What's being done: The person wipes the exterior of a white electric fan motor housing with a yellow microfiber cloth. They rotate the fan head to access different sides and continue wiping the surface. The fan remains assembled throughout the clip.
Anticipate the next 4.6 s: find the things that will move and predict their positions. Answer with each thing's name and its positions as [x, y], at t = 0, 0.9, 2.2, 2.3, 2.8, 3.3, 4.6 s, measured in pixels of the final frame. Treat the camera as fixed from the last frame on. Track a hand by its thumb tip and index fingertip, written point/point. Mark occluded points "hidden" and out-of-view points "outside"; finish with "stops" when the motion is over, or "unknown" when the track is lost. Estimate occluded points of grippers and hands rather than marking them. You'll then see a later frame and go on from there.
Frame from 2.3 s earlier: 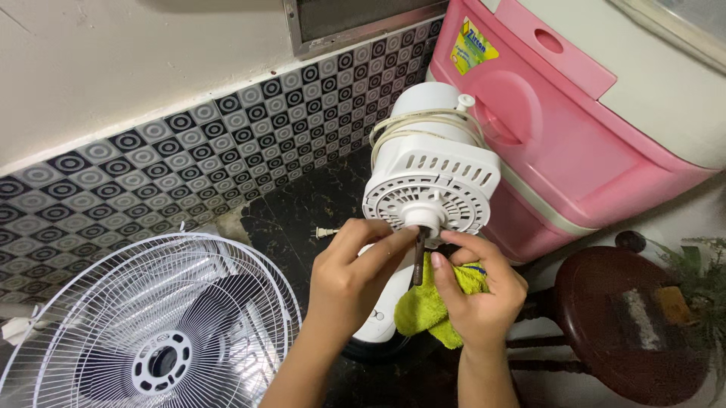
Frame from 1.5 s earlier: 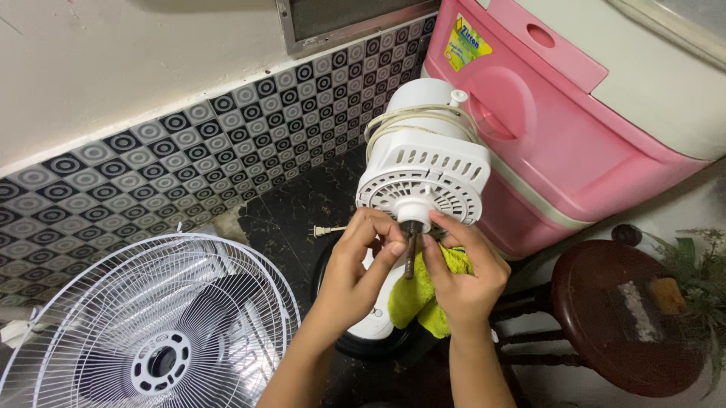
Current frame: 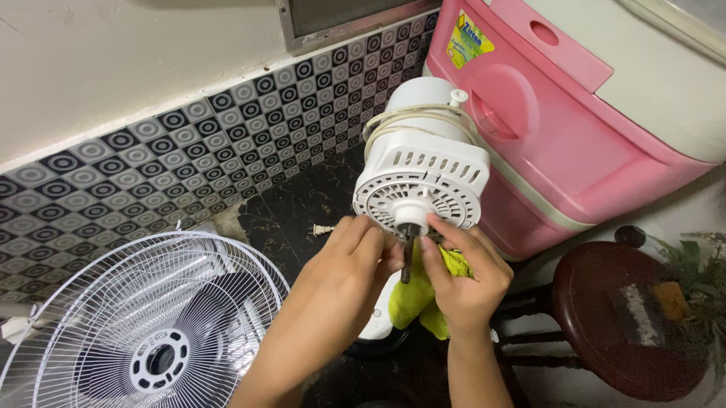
yellow microfiber cloth: [421, 294] [420, 298] [422, 325] [423, 310] [414, 302] [421, 365] [417, 317]
left hand: [390, 271]/[384, 256] [394, 246]/[396, 230] [389, 260]/[391, 256] [391, 291]/[391, 287] [380, 267]/[383, 249] [393, 264]/[395, 267] [410, 223]/[403, 223]
right hand: [425, 239]/[436, 215] [425, 238]/[428, 226] [429, 258]/[438, 236] [425, 246]/[430, 229] [429, 239]/[433, 236] [428, 310]/[430, 304] [423, 249]/[435, 219]

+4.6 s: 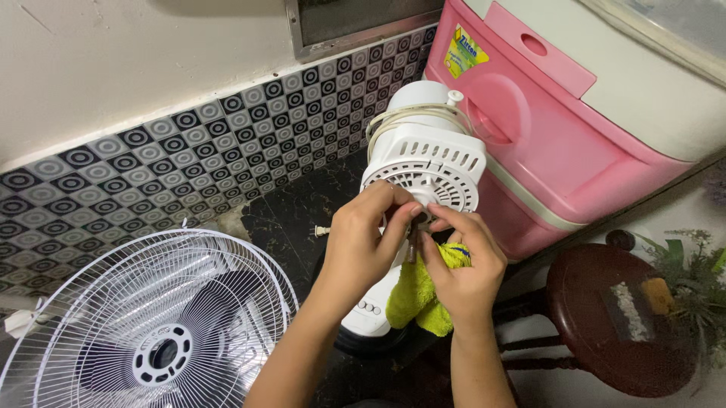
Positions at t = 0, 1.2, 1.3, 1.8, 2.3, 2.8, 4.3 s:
yellow microfiber cloth: [420, 295] [416, 285] [416, 289] [427, 292] [427, 295] [383, 347] [386, 368]
white electric fan body: [424, 165] [426, 162] [426, 163] [430, 163] [432, 181] stops
left hand: [414, 207]/[407, 207] [382, 240]/[361, 218] [407, 243]/[386, 213] [411, 236]/[409, 228] [394, 286]/[394, 282] [353, 337]/[351, 331] [335, 361]/[332, 348]
right hand: [425, 234]/[435, 205] [422, 227]/[442, 211] [425, 230]/[448, 220] [436, 239]/[458, 225] [433, 248]/[453, 234] [381, 309]/[383, 304] [397, 370]/[394, 345]

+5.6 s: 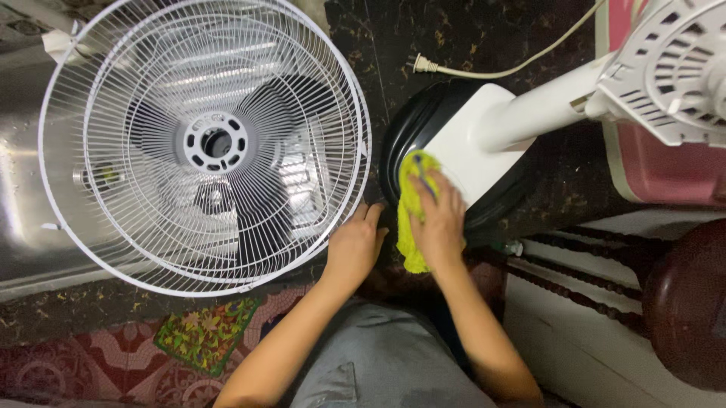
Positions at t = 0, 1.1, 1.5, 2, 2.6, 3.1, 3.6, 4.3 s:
yellow microfiber cloth: [415, 206] [598, 251] outside [682, 186] [715, 139] [574, 226] [625, 78] [605, 90]
white electric fan body: [658, 74] [658, 74] outside outside outside outside outside outside
left hand: [386, 232]/[381, 205] [564, 186]/[595, 144] outside [643, 159]/[648, 109] [605, 178]/[643, 137] [558, 221]/[570, 185] [655, 61]/outside [635, 63]/outside
right hand: [409, 210]/[414, 173] [647, 302]/[684, 237] outside outside [714, 172]/outside [589, 266]/[604, 315] [552, 179]/[606, 202] [643, 140]/outside

